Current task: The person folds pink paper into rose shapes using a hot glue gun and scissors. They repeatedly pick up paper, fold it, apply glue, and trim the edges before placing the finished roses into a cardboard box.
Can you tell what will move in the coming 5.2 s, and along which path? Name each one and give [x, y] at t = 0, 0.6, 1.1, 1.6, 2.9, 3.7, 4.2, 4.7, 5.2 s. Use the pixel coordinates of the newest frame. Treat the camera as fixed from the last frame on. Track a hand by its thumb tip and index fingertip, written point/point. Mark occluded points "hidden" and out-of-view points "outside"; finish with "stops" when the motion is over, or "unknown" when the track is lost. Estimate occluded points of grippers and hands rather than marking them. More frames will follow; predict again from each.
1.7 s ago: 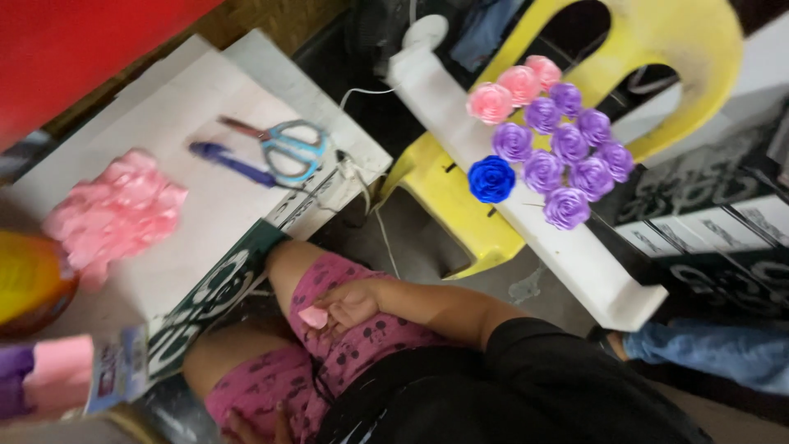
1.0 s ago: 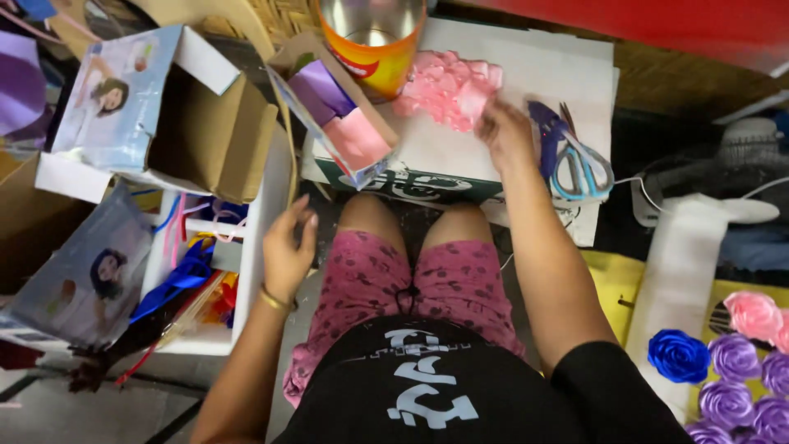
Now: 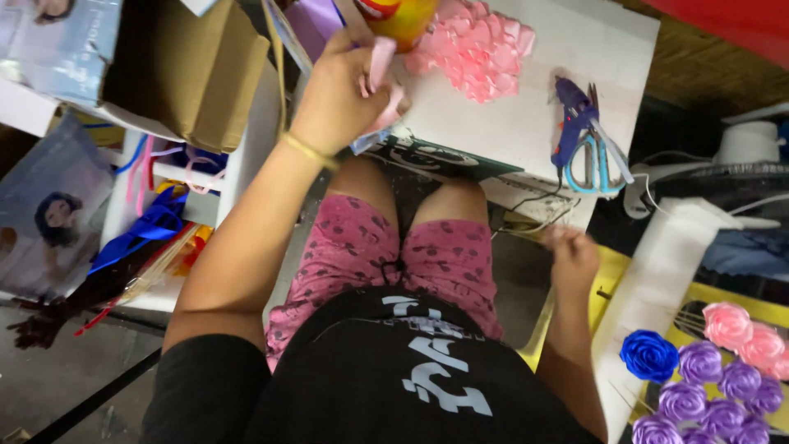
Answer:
pink ribbon piece: [382, 74] [466, 133] [469, 138] [468, 138] [468, 137] [467, 131] [467, 130] [468, 130] [473, 135]
blue hot glue gun: [573, 113] [571, 111] [528, 144] [525, 140] [518, 163] [566, 120] stops
left hand: [389, 96]/[378, 90] [460, 141]/[466, 126] [461, 143]/[467, 126] [459, 144]/[466, 126] [458, 143]/[464, 125] [458, 147]/[463, 144] [457, 145]/[451, 148] [461, 143]/[459, 147] [464, 145]/[462, 130]
right hand: [556, 229]/[555, 239] [550, 123]/[560, 123] [514, 153]/[530, 160] [512, 149]/[527, 153] [511, 175]/[522, 170] [570, 153]/[586, 149] [459, 177]/[466, 153] [455, 180]/[466, 152] [486, 145]/[486, 129]

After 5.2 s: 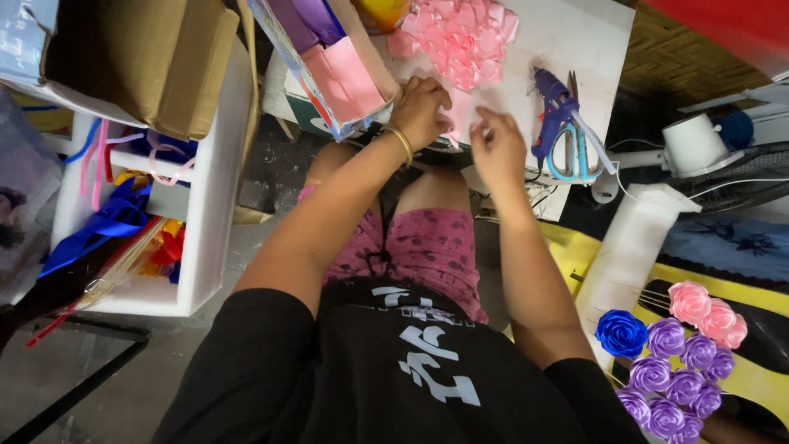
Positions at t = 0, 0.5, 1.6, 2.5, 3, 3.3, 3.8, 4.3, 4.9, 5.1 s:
left hand: [449, 127]/[447, 111] [448, 125]/[451, 85] [449, 126]/[457, 110] [447, 126]/[455, 112] stops
right hand: [473, 126]/[474, 110] [464, 97]/[463, 90] [474, 120]/[466, 111] [459, 130]/[465, 127] [457, 131]/[459, 128] [454, 133]/[459, 130] [468, 101]/[471, 96] [466, 105]/[470, 102] [466, 124]/[463, 118] [467, 132]/[460, 123]

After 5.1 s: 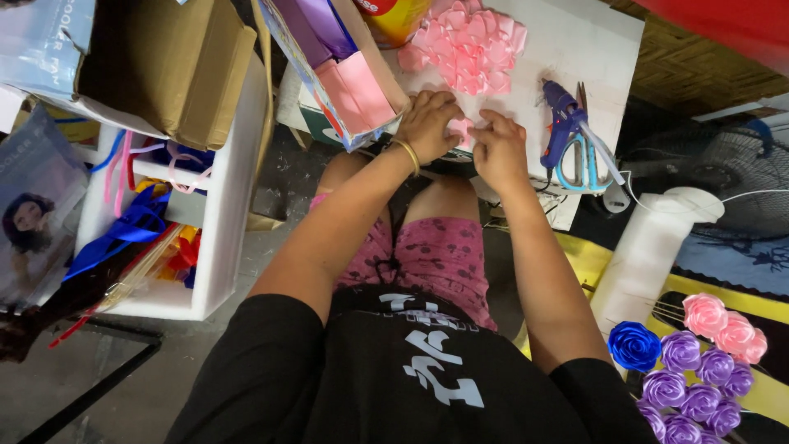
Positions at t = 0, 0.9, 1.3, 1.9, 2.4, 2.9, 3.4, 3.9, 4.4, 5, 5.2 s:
pink ribbon piece: [461, 130] [464, 136] [491, 190] [507, 271] [514, 357] [479, 416] [462, 418] [494, 386] [461, 368] [456, 335] [484, 365]
light blue-handled scissors: [583, 146] [583, 146] [583, 146] [583, 146] [583, 146] [583, 146] [583, 146] [583, 146] [583, 146] [581, 147] [572, 131]
left hand: [459, 140]/[460, 121] [464, 134]/[464, 121] [483, 195]/[491, 178] [507, 264]/[503, 265] [504, 341]/[505, 341] [486, 433]/[498, 399] outside/[490, 370] [342, 373]/[375, 381] [468, 371]/[465, 371] [464, 338]/[463, 337] [491, 370]/[485, 374]
right hand: [476, 143]/[469, 134] [497, 148]/[507, 134] [501, 194]/[502, 187] [514, 266]/[513, 277] [547, 385]/[527, 312] [502, 415]/[496, 412] [495, 414]/[486, 413] [525, 389]/[510, 401] [550, 330]/[548, 330] [610, 178]/[622, 176] [568, 152]/[594, 154]

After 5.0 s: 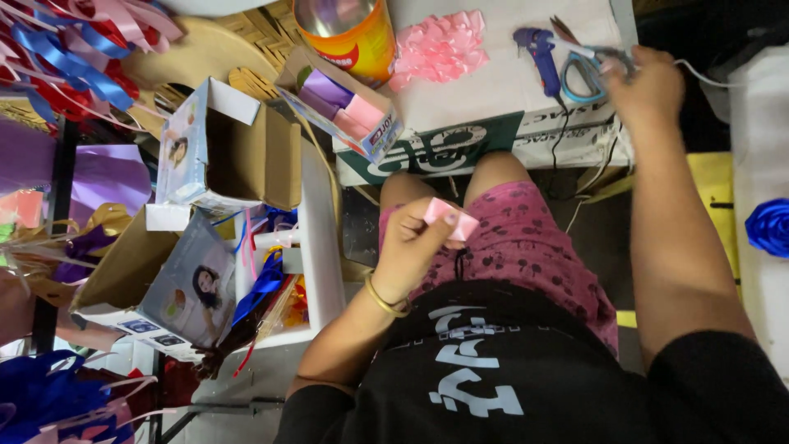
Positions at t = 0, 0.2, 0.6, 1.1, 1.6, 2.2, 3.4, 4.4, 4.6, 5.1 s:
pink ribbon piece: [451, 220] [469, 223] [469, 221] [486, 252] [481, 255] [481, 256] [465, 236] [450, 262] [458, 263] [458, 260]
light blue-handled scissors: [587, 65] [581, 62] [660, 89] [553, 294] [539, 286] [534, 282] [579, 71] [589, 70] stops
left hand: [456, 217]/[462, 221] [476, 224]/[477, 232] [474, 224]/[474, 236] [495, 254]/[483, 270] [489, 257]/[483, 269] [494, 256]/[474, 276] [450, 225]/[458, 255] [439, 253]/[454, 258] [447, 249]/[452, 234] [449, 246]/[450, 260]
right hand: [611, 67]/[626, 59] [573, 75]/[604, 64] [651, 111]/[656, 112] [576, 354]/[500, 257] [552, 352]/[500, 257] [545, 345]/[511, 265] [591, 78]/[606, 71] [457, 261]/[470, 268] [467, 260]/[481, 267] [466, 254]/[469, 254]

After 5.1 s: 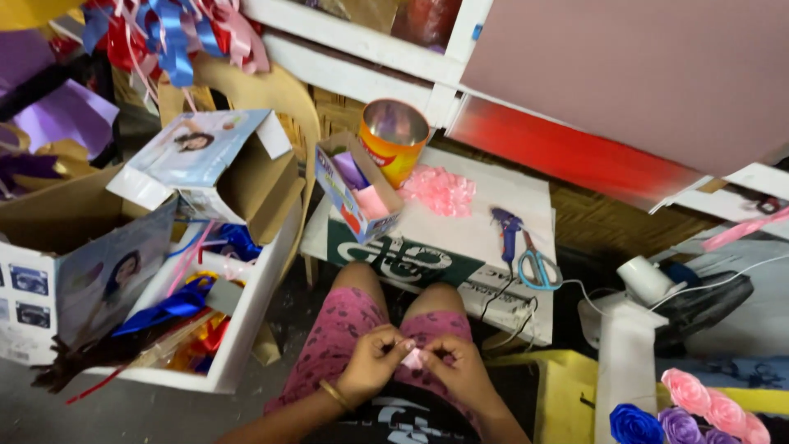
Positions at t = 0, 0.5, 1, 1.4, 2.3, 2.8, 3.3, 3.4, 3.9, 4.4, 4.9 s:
pink ribbon piece: [413, 356] [410, 353] [414, 348] [450, 273] hidden hidden hidden hidden hidden hidden hidden
pink ribbon piece: hidden hidden hidden hidden hidden hidden hidden [370, 184] [375, 171] [453, 234] [444, 246]
left hand: [411, 340]/[407, 353] [412, 344]/[409, 350] [411, 337]/[409, 347] [375, 321]/[367, 292] [326, 256]/[328, 242] [374, 202]/[369, 204] [372, 197]/[369, 194] [369, 186]/[366, 188] [363, 178]/[363, 181] [444, 235]/[451, 232] [441, 252]/[444, 245]
right hand: [421, 354]/[422, 355] [416, 351]/[418, 352] [421, 347]/[421, 346] [459, 276]/[459, 275] [442, 325]/[448, 311] [456, 358]/[458, 343] [465, 365]/[469, 366] [475, 376]/[472, 387] [486, 391]/[484, 403] [508, 288]/[515, 290] [496, 240]/[502, 235]

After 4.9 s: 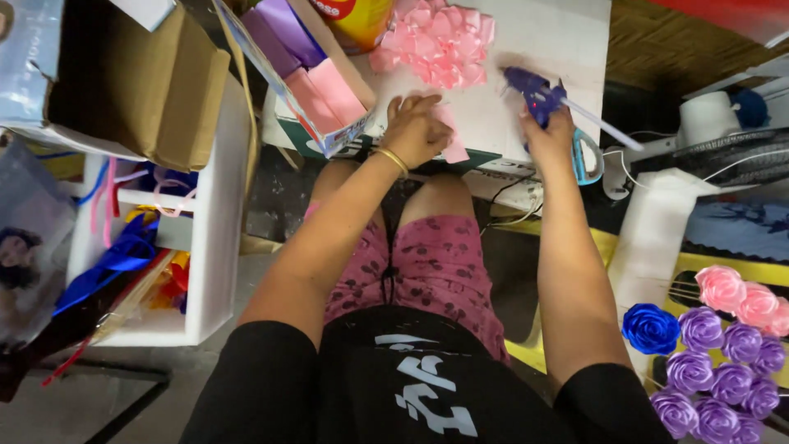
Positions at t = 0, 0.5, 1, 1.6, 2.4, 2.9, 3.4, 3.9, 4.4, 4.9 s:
blue hot glue gun: [535, 94] [507, 125] [500, 124] [498, 136] [517, 137] [546, 95] stops
left hand: [445, 143]/[449, 131] [444, 136]/[451, 124] [443, 136]/[451, 123] [443, 137]/[450, 124] [444, 139]/[448, 123] [440, 155]/[445, 134] [446, 141]/[442, 138] [446, 142]/[442, 137] [445, 139]/[441, 133] [445, 136]/[441, 109]
right hand: [524, 116]/[534, 106] [500, 136]/[514, 141] [494, 137]/[504, 125] [495, 150]/[504, 144] [514, 147]/[518, 149] [531, 106]/[559, 103] [457, 170]/[456, 152] [446, 169]/[453, 146] [444, 170]/[450, 146] [459, 108]/[459, 103]

